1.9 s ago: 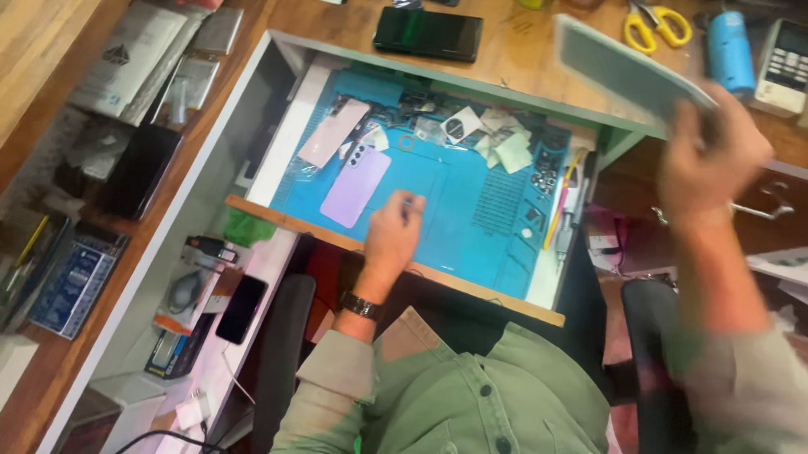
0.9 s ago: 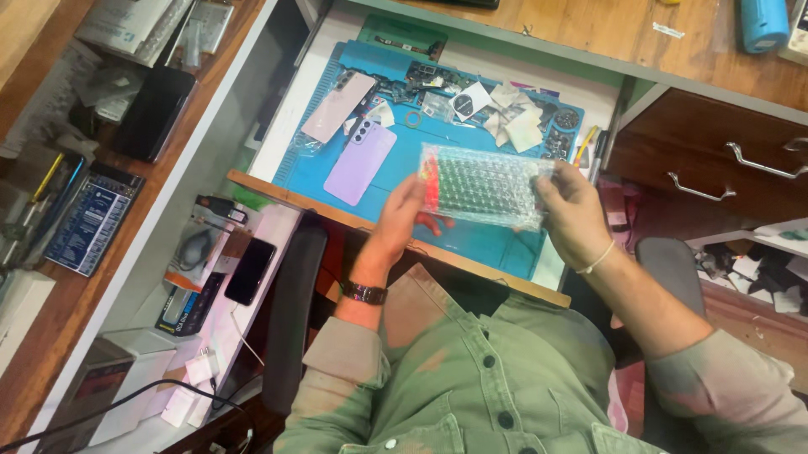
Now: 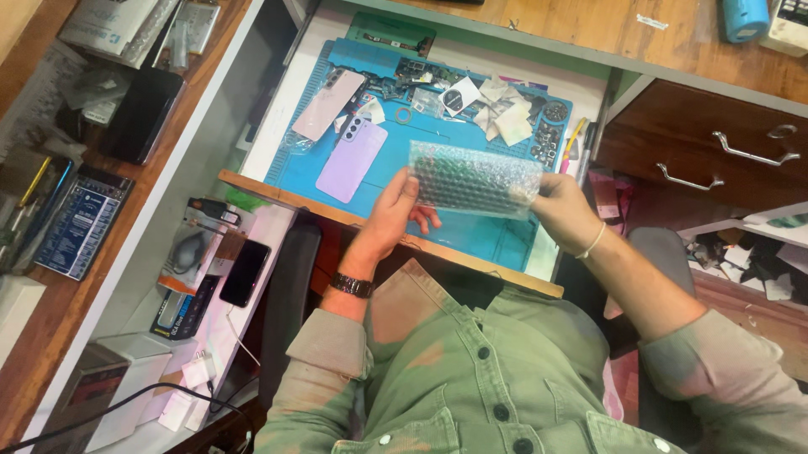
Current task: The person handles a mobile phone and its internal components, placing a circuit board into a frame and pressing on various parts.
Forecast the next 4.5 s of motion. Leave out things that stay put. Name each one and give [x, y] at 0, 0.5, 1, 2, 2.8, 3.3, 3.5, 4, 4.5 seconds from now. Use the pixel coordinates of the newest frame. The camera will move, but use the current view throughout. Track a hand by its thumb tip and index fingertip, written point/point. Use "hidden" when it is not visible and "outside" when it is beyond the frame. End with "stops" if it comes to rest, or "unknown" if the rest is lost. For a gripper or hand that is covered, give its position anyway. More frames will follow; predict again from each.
clear bubble wrap sleeve: [475, 180] [482, 186] [448, 157] [398, 79] stops
copper-backed phone display panel: [477, 183] [488, 188] [568, 144] [521, 183] [519, 182] [524, 183] stops
left hand: [413, 179]/[432, 174] [426, 184]/[431, 184] [393, 169]/[401, 176] [484, 177]/[486, 157] [451, 199]/[468, 189] [461, 209]/[473, 198] [474, 218]/[481, 207] [489, 232]/[489, 212] [487, 234]/[481, 205]
right hand: [513, 192]/[506, 185] [531, 192]/[521, 186] [611, 138]/[599, 134] [545, 216]/[569, 177] [548, 190]/[538, 171] [555, 187]/[547, 176] [565, 180]/[550, 170] [554, 184]/[538, 162] [546, 187]/[531, 167]

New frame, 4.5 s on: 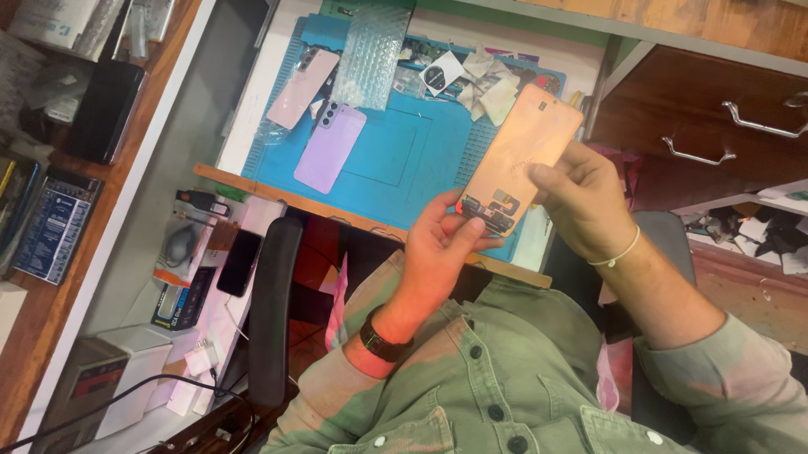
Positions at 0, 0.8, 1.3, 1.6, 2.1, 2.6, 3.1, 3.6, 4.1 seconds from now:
clear bubble wrap sleeve: [371, 55] [371, 55] [371, 55] [371, 55] [371, 55] [371, 55] [371, 55] [371, 55] [394, 39]
copper-backed phone display panel: [520, 161] [546, 165] [546, 162] [544, 162] [544, 164] [547, 169] [541, 173] [540, 179] [531, 185]
black phone with open back: [104, 111] [104, 111] [104, 111] [116, 89] [109, 88] [93, 71] [253, 36] [382, 34] [391, 39]
left hand: [476, 220]/[472, 190] [500, 216]/[516, 206] [162, 94]/[117, 81] [162, 113]/[112, 93] [137, 106]/[106, 80] [119, 97]/[93, 76] [300, 60]/[238, 11] [405, 69]/[355, 31] [409, 80]/[362, 26]
right hand: [538, 169]/[523, 148] [556, 215]/[524, 146] [556, 189]/[535, 137] [556, 188]/[533, 138] [554, 190]/[531, 140] [558, 194]/[533, 142] [559, 200]/[530, 143] [558, 207]/[532, 147] [548, 214]/[522, 158]

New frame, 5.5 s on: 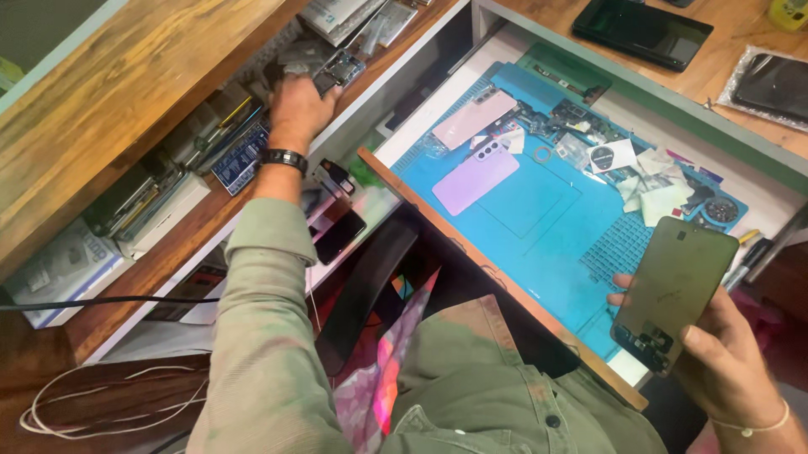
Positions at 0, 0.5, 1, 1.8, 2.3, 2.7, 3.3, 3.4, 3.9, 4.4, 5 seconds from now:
copper-backed phone display panel: [674, 293] [680, 288] [686, 284] [694, 269] [693, 272] [685, 274] [684, 270] [681, 269] [669, 272] [665, 277] [675, 285]
lavender phone frame with internal components: [332, 76] [331, 78] [467, 197] [586, 250] [591, 248] [595, 249] [584, 246] [587, 244] [610, 261] [607, 270] [602, 263]
left hand: [340, 92]/[310, 81] [345, 103]/[307, 75] [434, 186]/[496, 203] [536, 233]/[598, 268] [537, 230]/[607, 263] [549, 235]/[613, 274] [529, 223]/[596, 258] [536, 230]/[592, 259] [590, 271]/[595, 239] [592, 275]/[597, 254] [581, 266]/[593, 248]
right hand: [686, 325]/[657, 264] [689, 322]/[665, 257] [733, 290]/[670, 251] [765, 282]/[667, 254] [740, 289]/[667, 255] [740, 292]/[661, 259] [741, 287]/[662, 256] [735, 284]/[659, 253] [722, 285]/[647, 253] [722, 296]/[641, 261] [750, 303]/[646, 261]

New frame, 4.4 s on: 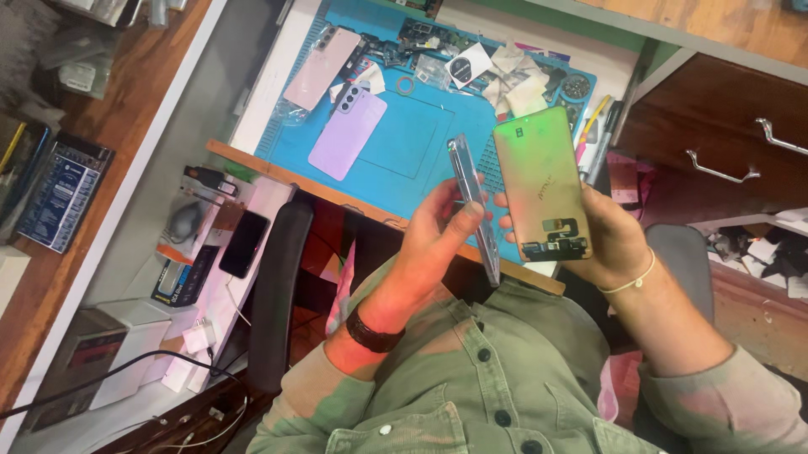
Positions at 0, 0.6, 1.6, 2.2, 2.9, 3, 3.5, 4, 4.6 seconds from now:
copper-backed phone display panel: [543, 184] [552, 189] [549, 206] [548, 186] [490, 204] [490, 205] [486, 204] [489, 160] [460, 144]
lavender phone frame with internal components: [475, 208] [461, 207] [451, 209] [461, 218] [483, 207] [483, 207] [481, 205] [486, 164] [460, 146]
left hand: [476, 209]/[479, 182] [461, 204]/[472, 177] [449, 219]/[407, 138] [454, 219]/[429, 140] [495, 221]/[459, 145] [496, 222]/[459, 146] [499, 226]/[463, 148] [463, 168]/[459, 126] [415, 132]/[430, 125]
right hand: [592, 187]/[520, 174] [616, 185]/[523, 174] [614, 203]/[518, 195] [606, 180]/[519, 173] [499, 245]/[498, 186] [498, 247]/[497, 187] [496, 248]/[495, 190] [491, 207]/[477, 157] [512, 161]/[525, 128]

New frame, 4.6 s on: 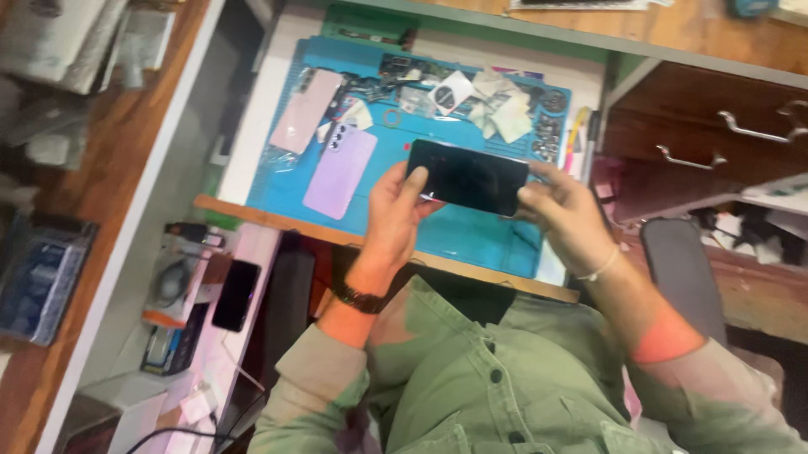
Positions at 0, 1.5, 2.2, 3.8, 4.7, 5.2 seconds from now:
lavender phone frame with internal components: [468, 180] [461, 194] [431, 208] [407, 191] stops
left hand: [424, 171]/[437, 162] [401, 182]/[421, 178] [391, 189]/[447, 178] [374, 167]/[420, 163] stops
right hand: [522, 192]/[526, 157] [514, 199]/[504, 191] [445, 272]/[429, 245] unknown

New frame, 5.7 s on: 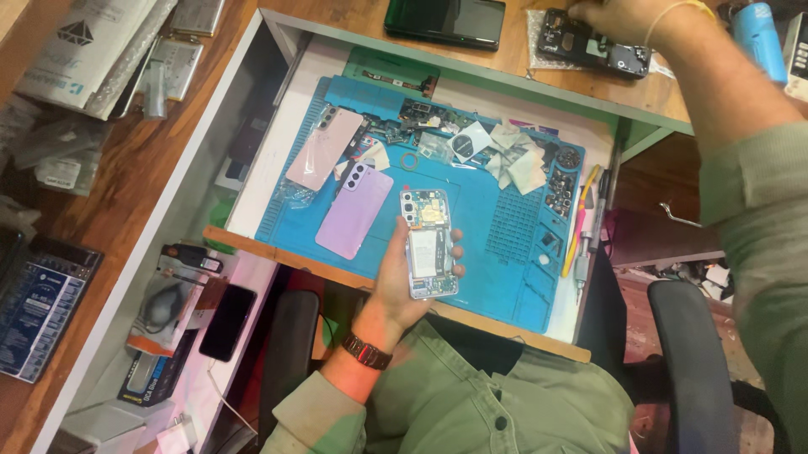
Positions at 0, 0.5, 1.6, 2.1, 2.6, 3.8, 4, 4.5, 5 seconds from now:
black phone with open back: [592, 44] [598, 44] [590, 47] hidden hidden [588, 62] stops
lavender phone frame with internal components: [429, 243] [433, 242] [434, 245] [431, 239] [434, 247] [461, 280] [468, 291] [462, 232] [415, 274]
left hand: [398, 216]/[444, 216] [401, 215]/[447, 214] [403, 218]/[448, 218] [401, 209]/[449, 211] [406, 215]/[457, 223] [437, 244]/[485, 257] [452, 259]/[493, 280] [343, 236]/[439, 223] [339, 243]/[405, 212]
right hand: [575, 18]/[581, 14] [564, 23]/[560, 13] [586, 37]/[594, 23] unknown

